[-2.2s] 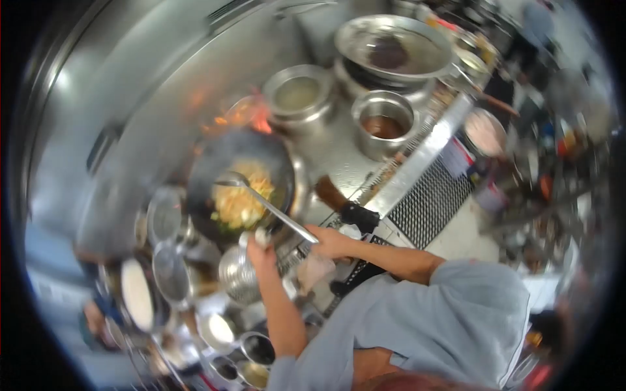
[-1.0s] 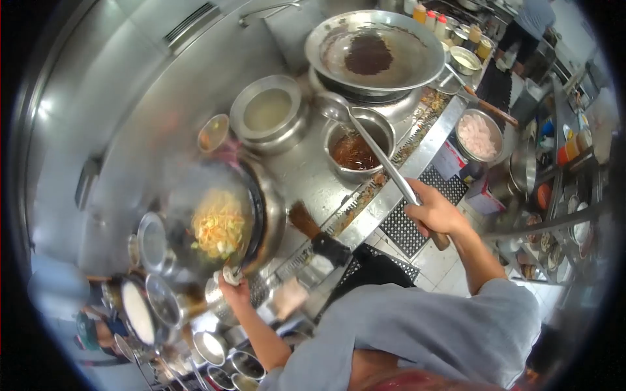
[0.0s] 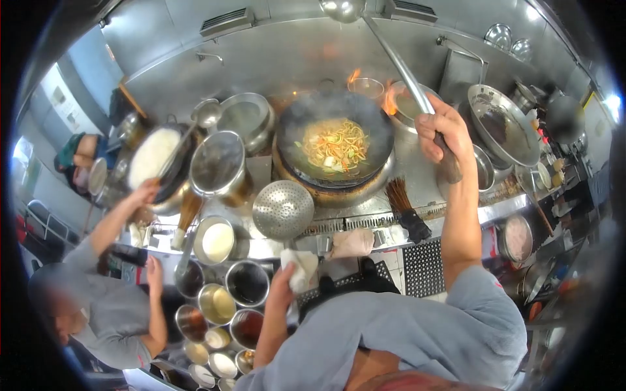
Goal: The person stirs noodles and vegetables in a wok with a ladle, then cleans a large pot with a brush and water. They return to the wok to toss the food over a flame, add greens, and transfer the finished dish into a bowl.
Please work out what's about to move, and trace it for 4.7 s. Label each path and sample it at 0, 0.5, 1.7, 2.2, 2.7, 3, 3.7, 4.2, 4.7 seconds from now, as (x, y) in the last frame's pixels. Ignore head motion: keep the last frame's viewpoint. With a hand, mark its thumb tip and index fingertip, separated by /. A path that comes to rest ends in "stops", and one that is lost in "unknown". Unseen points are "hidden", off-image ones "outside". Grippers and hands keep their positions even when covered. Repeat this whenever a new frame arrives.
large black wok: (335, 137) (335, 137) (335, 137) (338, 135) (337, 146) (336, 151) (341, 137) (348, 155) (343, 147)
steel ladle with wooden handle: (406, 75) (389, 35) (380, 142) (388, 176) (391, 164) (388, 174) (407, 175) (407, 188) (395, 178)
white cloth: (301, 269) (305, 271) (314, 243) (335, 185) (345, 191) (348, 187) (336, 183) (353, 201) (348, 190)
left hand: (289, 264)/(300, 259) (296, 266)/(303, 261) (295, 238)/(313, 233) (336, 176)/(337, 176) (349, 189)/(349, 187) (350, 182)/(349, 179) (328, 175)/(339, 178) (348, 189)/(355, 189) (343, 185)/(347, 184)
right hand: (421, 121)/(407, 103) (402, 81)/(390, 58) (388, 169)/(381, 159) (421, 195)/(407, 182) (412, 195)/(403, 179) (415, 190)/(401, 178) (427, 209)/(422, 192) (429, 206)/(413, 189) (416, 192)/(407, 186)

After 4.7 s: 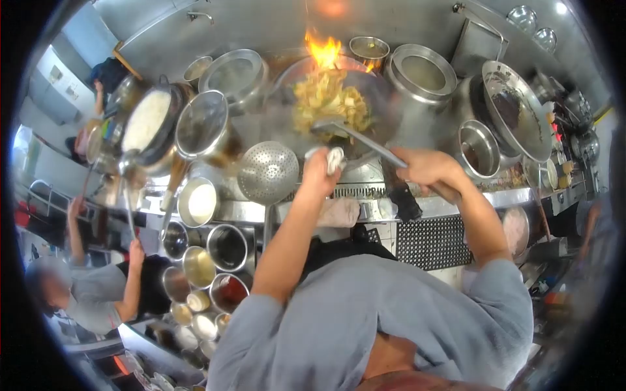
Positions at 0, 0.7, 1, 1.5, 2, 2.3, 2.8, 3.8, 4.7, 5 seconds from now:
large black wok: (331, 109) (331, 114) (326, 95) (328, 95) (333, 113) (336, 131) (332, 106) (336, 107) (335, 118) (333, 113)
steel ladle with wooden handle: (381, 152) (382, 145) (388, 151) (342, 118) (389, 160) (380, 143) (376, 143) (377, 141) (379, 143) (371, 140)
white cloth: (332, 158) (327, 184) (319, 151) (320, 151) (335, 160) (338, 203) (329, 162) (329, 169) (333, 189) (329, 162)
stir-fried noodles and vegetables: (330, 103) (324, 79) (323, 97) (323, 99) (345, 121) (339, 94) (330, 107) (333, 104) (333, 100) (329, 113)
left hand: (326, 152)/(331, 151) (325, 176)/(325, 169) (317, 142)/(320, 142) (317, 139)/(321, 141) (330, 153)/(335, 152) (334, 190)/(336, 184) (324, 154)/(332, 155) (325, 162)/(330, 161) (326, 180)/(330, 176) (326, 161)/(332, 157)
right hand: (403, 171)/(395, 162) (402, 180)/(403, 152) (405, 187)/(402, 161) (346, 132)/(343, 127) (415, 186)/(403, 158) (397, 171)/(390, 147) (392, 166)/(383, 144) (392, 166)/(387, 149) (396, 165)/(394, 154) (388, 161)/(385, 155)

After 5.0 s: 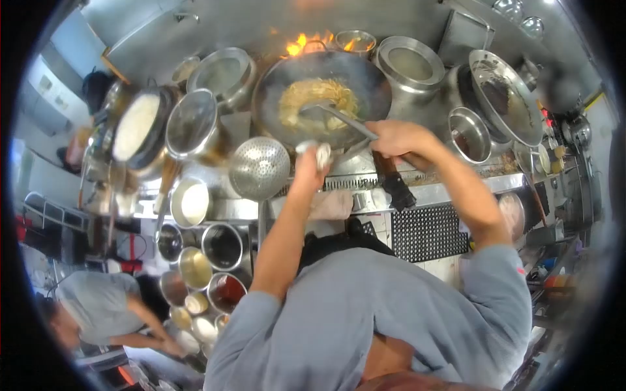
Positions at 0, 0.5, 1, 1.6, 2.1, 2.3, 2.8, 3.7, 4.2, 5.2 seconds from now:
large black wok: (322, 104) (320, 98) (317, 101) (317, 108) (323, 106) (327, 110) (332, 123) (482, 325) (470, 371) (471, 328)
steel ladle with wooden handle: (361, 128) (364, 130) (399, 123) (358, 163) (356, 184) (357, 183) (338, 196) (419, 332) (423, 359) (415, 337)
white cloth: (320, 153) (322, 153) (308, 152) (307, 180) (305, 188) (310, 189) (306, 196) (418, 316) (443, 345) (424, 319)
stir-fried noodles and vegetables: (318, 104) (317, 97) (309, 101) (318, 126) (321, 127) (324, 132) (336, 147) (463, 332) (456, 371) (458, 329)
left hand: (317, 152)/(322, 149) (321, 146)/(325, 144) (305, 144)/(310, 145) (306, 171)/(303, 166) (306, 174)/(309, 178) (308, 174)/(312, 175) (311, 203)/(317, 196) (428, 319)/(426, 314) (452, 345)/(446, 351) (436, 317)/(435, 319)
right hand: (379, 148)/(375, 142) (383, 150)/(380, 141) (407, 146)/(403, 144) (375, 172)/(360, 182) (359, 235)/(362, 231) (369, 233)/(367, 233) (328, 203)/(327, 209) outside outside outside

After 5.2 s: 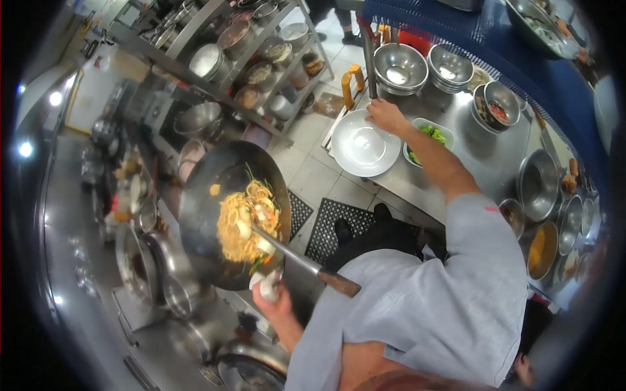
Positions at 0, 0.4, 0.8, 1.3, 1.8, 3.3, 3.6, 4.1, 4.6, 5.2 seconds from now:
large black wok: (236, 215) (239, 224) (249, 217) (269, 185) (259, 169) (267, 177) (267, 169) (275, 170) (265, 168) (267, 158)
steel ladle with wooden handle: (292, 255) (295, 259) (295, 246) (363, 228) (405, 184) (391, 189) (410, 179) (394, 151) (410, 154) (369, 175)
white cloth: (267, 285) (269, 290) (281, 282) (281, 262) (274, 248) (281, 258) (279, 249) (283, 254) (279, 245) (280, 240)
stir-fried noodles and vegetables: (248, 225) (253, 231) (253, 228) (287, 191) (282, 170) (294, 162) (298, 156) (314, 157) (321, 158) (358, 147)
left hand: (256, 280)/(260, 272) (260, 286)/(264, 279) (275, 276)/(278, 273) (278, 253)/(283, 250) (272, 244)/(272, 234) (276, 250)/(280, 244) (274, 242)/(278, 239) (279, 247)/(282, 241) (278, 241)/(279, 233) (279, 234)/(277, 222)
right hand: (369, 119)/(371, 112) (346, 118)/(337, 111) (301, 258)/(308, 259) (375, 256)/(376, 252) (416, 230)/(423, 219) (439, 200)/(434, 196) (454, 192)/(449, 188) (437, 172)/(428, 162) (455, 174)/(449, 168) (410, 192)/(402, 185)

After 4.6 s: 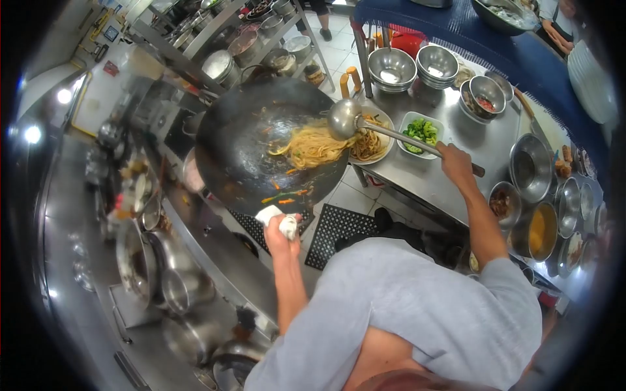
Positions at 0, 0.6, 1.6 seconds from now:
steel ladle with wooden handle: (403, 139) (365, 157) (395, 136)
stir-fried noodles and vegetables: (322, 144) (356, 133) (366, 137)
left hand: (281, 217)/(282, 210) (282, 209)/(281, 199) (269, 218)/(269, 213)
right hand: (446, 155)/(440, 150) (404, 172)/(397, 166) (431, 172)/(426, 160)

